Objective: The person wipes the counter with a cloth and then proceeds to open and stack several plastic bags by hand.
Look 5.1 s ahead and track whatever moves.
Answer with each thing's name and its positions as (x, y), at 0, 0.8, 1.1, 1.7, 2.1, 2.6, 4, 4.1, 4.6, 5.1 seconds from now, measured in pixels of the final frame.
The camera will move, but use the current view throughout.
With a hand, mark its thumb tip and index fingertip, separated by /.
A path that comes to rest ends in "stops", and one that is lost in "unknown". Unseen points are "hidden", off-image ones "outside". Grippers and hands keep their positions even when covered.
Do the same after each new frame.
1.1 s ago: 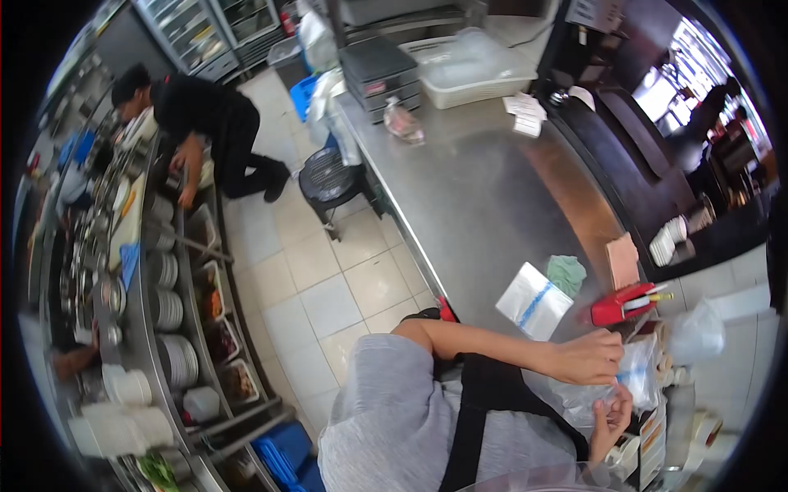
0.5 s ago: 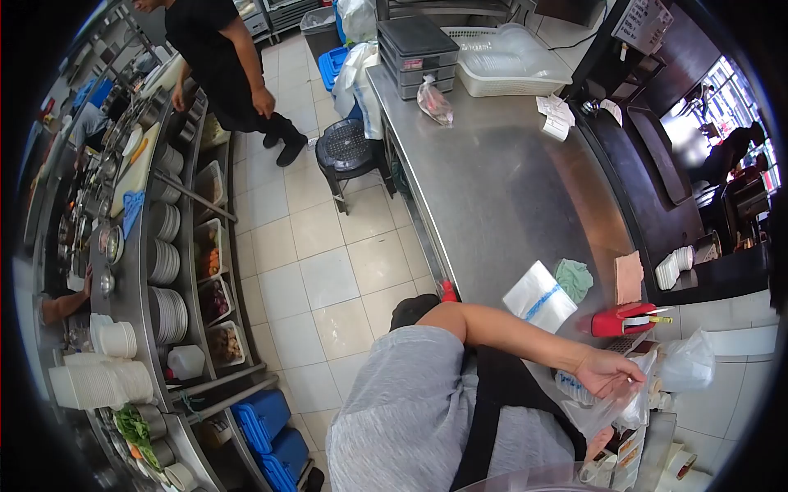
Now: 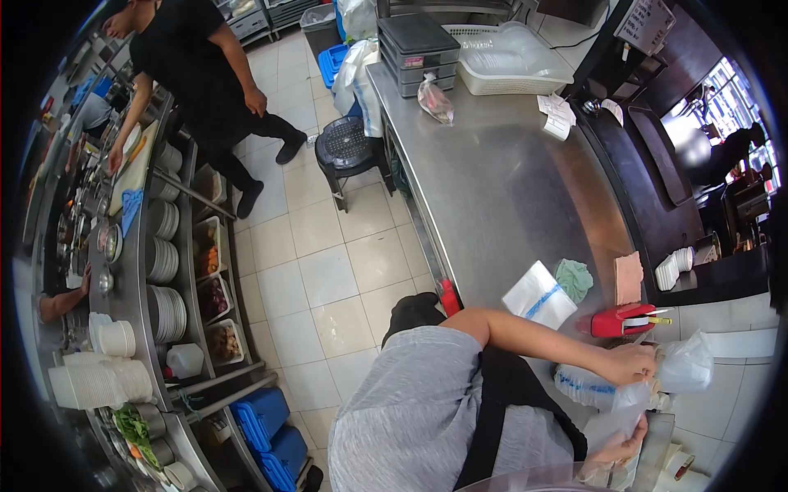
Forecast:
clear plastic bag with blue print: (616, 418) (617, 403) (605, 394) (607, 389) (606, 387) (604, 377) (610, 383) (600, 376) (613, 387) (614, 387)
left hand: (639, 384)/(647, 378) (629, 370)/(627, 368) (597, 364)/(597, 366) (592, 358)/(595, 353) (581, 365)/(593, 358) (588, 357)/(590, 356) (615, 342)/(612, 356) (591, 335)/(591, 343) (575, 275)/(585, 271) (560, 288)/(563, 288)
right hand: (636, 426)/(645, 414) (592, 415)/(602, 406) (595, 392)/(602, 389) (587, 401)/(590, 398) (577, 398)/(589, 394) (585, 397)/(588, 391) (579, 374)/(604, 388) (577, 374)/(601, 387) (576, 384)/(601, 394) (573, 431)/(591, 445)

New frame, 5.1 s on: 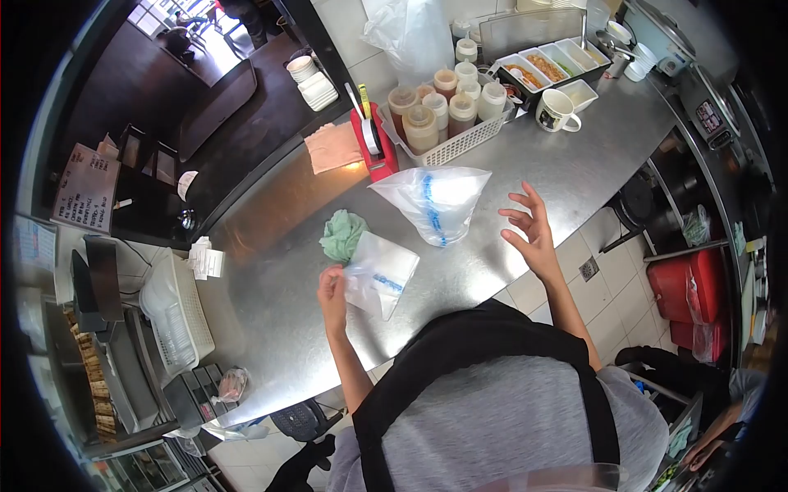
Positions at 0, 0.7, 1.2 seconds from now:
clear plastic bag with blue print: (369, 278) (377, 258) (332, 293)
left hand: (345, 276)/(345, 270) (376, 276)/(379, 272) (271, 296)/(280, 294)
right hand: (502, 235)/(525, 186) (403, 290)/(395, 256) (588, 202)/(576, 202)

